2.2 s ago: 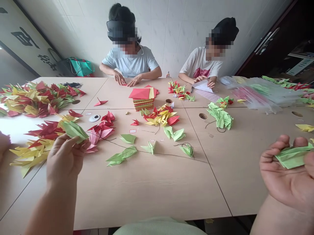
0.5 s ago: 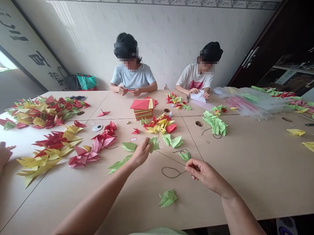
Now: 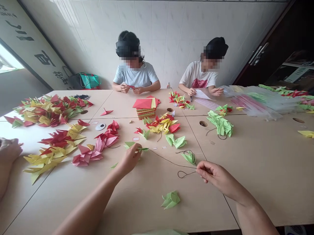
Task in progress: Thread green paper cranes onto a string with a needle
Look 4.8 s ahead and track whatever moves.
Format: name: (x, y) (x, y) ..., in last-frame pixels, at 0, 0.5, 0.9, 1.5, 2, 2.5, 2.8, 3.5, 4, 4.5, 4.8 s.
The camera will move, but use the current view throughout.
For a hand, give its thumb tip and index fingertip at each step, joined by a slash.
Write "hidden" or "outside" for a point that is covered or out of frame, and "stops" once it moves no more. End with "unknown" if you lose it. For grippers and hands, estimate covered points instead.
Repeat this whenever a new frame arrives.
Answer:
black string: (178, 165) (178, 156) (185, 182) (169, 170) (161, 166) (159, 164) (154, 167) (160, 163) (158, 171) (152, 164) (153, 158)
green paper crane: (142, 150) (143, 154) (151, 157) (151, 156) (148, 156) (144, 154) (146, 155) (150, 155) stops
pair of green paper cranes: (176, 141) (176, 141) (176, 141) (176, 141) (176, 141) (176, 141) (176, 141) (169, 145) stops
left hand: (141, 150)/(142, 149) (142, 148)/(143, 149) (181, 193)/(186, 176) (153, 160)/(153, 170) (154, 163)/(152, 174) (152, 161)/(148, 171) (152, 161)/(148, 171) (153, 164)/(148, 173) (157, 179)/(155, 189) (143, 151)/(143, 160) (133, 144)/(133, 149)
right hand: (195, 168)/(201, 176) (209, 159)/(214, 167) (197, 183)/(202, 189) (169, 147)/(167, 141) (153, 147)/(152, 139) (151, 142)/(153, 134) (152, 151)/(150, 143) (171, 155)/(167, 150) (135, 169)/(129, 164) (156, 153)/(151, 149) (173, 187)/(169, 173)

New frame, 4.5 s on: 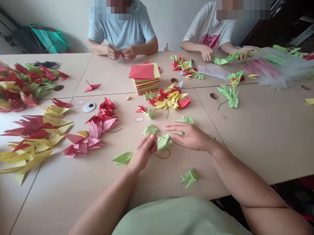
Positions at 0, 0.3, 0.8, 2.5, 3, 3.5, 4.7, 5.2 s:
black string: (168, 149) (166, 141) (162, 146) (165, 141) (168, 149) hidden (186, 141) (176, 127)
needle: hidden hidden hidden hidden hidden hidden (210, 113) (199, 123)
green paper crane: (164, 142) (165, 142) (164, 140) (159, 139) (164, 144) (213, 153) (193, 152) (189, 145)
left hand: (155, 135)/(156, 146) (138, 127)/(142, 134) (148, 132)/(149, 140) (149, 132)/(150, 142) (158, 139)/(158, 148) (180, 110)/(186, 119) (184, 91)/(189, 102) (176, 92)/(187, 101)
right hand: (171, 136)/(162, 132) (194, 170)/(186, 154) (182, 153)/(171, 131) (150, 110)/(149, 107) (150, 99)/(150, 95) (232, 93)/(218, 97) (205, 116)/(217, 113) (196, 127)/(211, 124)

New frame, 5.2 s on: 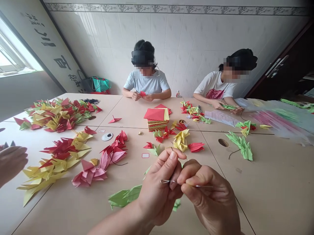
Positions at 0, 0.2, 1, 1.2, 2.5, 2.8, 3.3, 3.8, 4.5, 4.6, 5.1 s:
black string: (172, 182) (172, 188) (196, 182) (186, 171) (187, 165) (196, 170) (192, 172) (182, 174) (190, 176) (191, 177) (197, 181)
needle: (186, 185) (188, 185) (238, 181) (226, 181) (213, 174) (213, 177) (212, 182) (199, 172) (206, 177) (206, 177) (214, 182)
green paper crane: (176, 205) (176, 210) (193, 209) (192, 208) (184, 202) (175, 195) (175, 197) (169, 200) hidden hidden hidden
left hand: (174, 151)/(182, 159) (173, 154)/(180, 160) (174, 153)/(183, 168) (176, 155)/(184, 171) (170, 159)/(165, 163) (180, 168)/(174, 170) (184, 170)/(174, 170) (179, 165)/(174, 166) (196, 183)/(189, 176) (196, 182)/(190, 175) (195, 181)/(202, 190)
right hand: (185, 188)/(193, 189) (187, 186)/(195, 189) (230, 180)/(236, 182) (226, 181)/(235, 185) (208, 176)/(203, 178) (216, 167)/(216, 169) (204, 173)/(207, 184) (187, 177)/(188, 192) (208, 177)/(211, 179) (211, 178)/(213, 181) (223, 185)/(226, 187)

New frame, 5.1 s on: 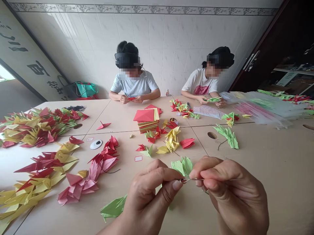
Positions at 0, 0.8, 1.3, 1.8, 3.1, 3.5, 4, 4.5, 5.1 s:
black string: (183, 181) (196, 198) (209, 229) (212, 233) outside outside outside outside outside
needle: (197, 180) (238, 165) (233, 175) (216, 192) hidden hidden hidden hidden (226, 214)
green paper crane: hidden hidden (134, 206) (144, 221) stops
green paper crane: hidden hidden (148, 177) (148, 177) outside outside (202, 232) outside (176, 217)
left hand: (181, 181)/(188, 189) (165, 198)/(168, 190) (126, 211)/(130, 197) (133, 211)/(146, 193) outside outside outside outside outside/(187, 208)
right hand: (206, 181)/(207, 183) (237, 172)/(229, 161) (230, 184)/(222, 172) (208, 194)/(200, 189) outside outside (216, 227)/outside outside (232, 234)/(220, 224)

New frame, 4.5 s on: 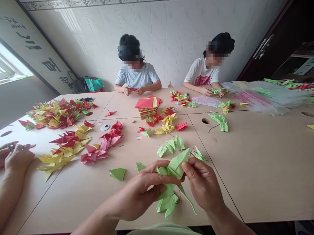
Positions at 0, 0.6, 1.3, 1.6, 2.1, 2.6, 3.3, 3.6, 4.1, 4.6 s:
black string: (180, 195) (178, 179) hidden hidden hidden hidden hidden hidden hidden hidden
needle: hidden (185, 151) (162, 174) (165, 171) hidden hidden hidden hidden hidden hidden
green paper crane: (174, 171) (157, 159) (136, 161) (147, 168) (170, 175) (169, 178) (165, 179) (168, 181) (170, 179) (171, 186)
left hand: (166, 187)/(183, 185) (155, 175)/(161, 148) (132, 162)/(140, 142) (147, 182)/(156, 148) (163, 199)/(170, 161) (163, 205)/(171, 166) (161, 192)/(168, 169) (165, 198)/(170, 171) (171, 194)/(172, 166) (171, 210)/(174, 174)
right hand: (182, 164)/(182, 174) (186, 161)/(179, 155) (171, 182)/(165, 179) (174, 178)/(168, 175) (177, 175)/(169, 180) (176, 181)/(171, 187) (175, 183)/(166, 186) (173, 184)/(166, 189) (171, 184)/(167, 192) (179, 187)/(177, 196)

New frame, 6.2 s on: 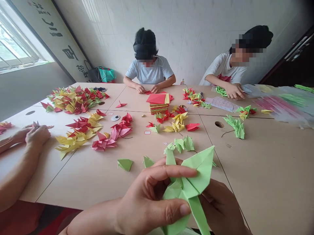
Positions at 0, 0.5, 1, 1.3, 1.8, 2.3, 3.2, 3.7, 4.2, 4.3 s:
black string: hidden (187, 185) (182, 185) (179, 184) (176, 184) (179, 179) (207, 175) (217, 184) (192, 183) (193, 183)
needle: hidden hidden (169, 160) (176, 175) (191, 172) (207, 168) (272, 165) (298, 165) (209, 157) (204, 159)
green paper crane: hidden (177, 205) (177, 205) (177, 205) (177, 205) (177, 205) (155, 184) (159, 200) (160, 194) (160, 194)
green paper crane: (188, 186) (175, 167) (179, 172) (183, 179) (171, 159) (171, 160) (159, 171) (170, 187) stops
left hand: (194, 211)/(199, 174) (175, 173)/(180, 152) (181, 181)/(185, 158) (183, 189)/(188, 164) (178, 163)/(176, 149) (175, 168)/(178, 156) (163, 178)/(163, 167) (168, 198)/(174, 187) (182, 153)/(183, 145) (182, 146)/(184, 142)
right hand: (186, 188)/(182, 194) (186, 188)/(176, 180) (184, 185)/(183, 189) (180, 182)/(184, 186) (182, 173)/(187, 162) (200, 164)/(198, 165) (268, 159)/(270, 164) (287, 162)/(291, 163) (207, 156)/(202, 154) (201, 158)/(196, 155)

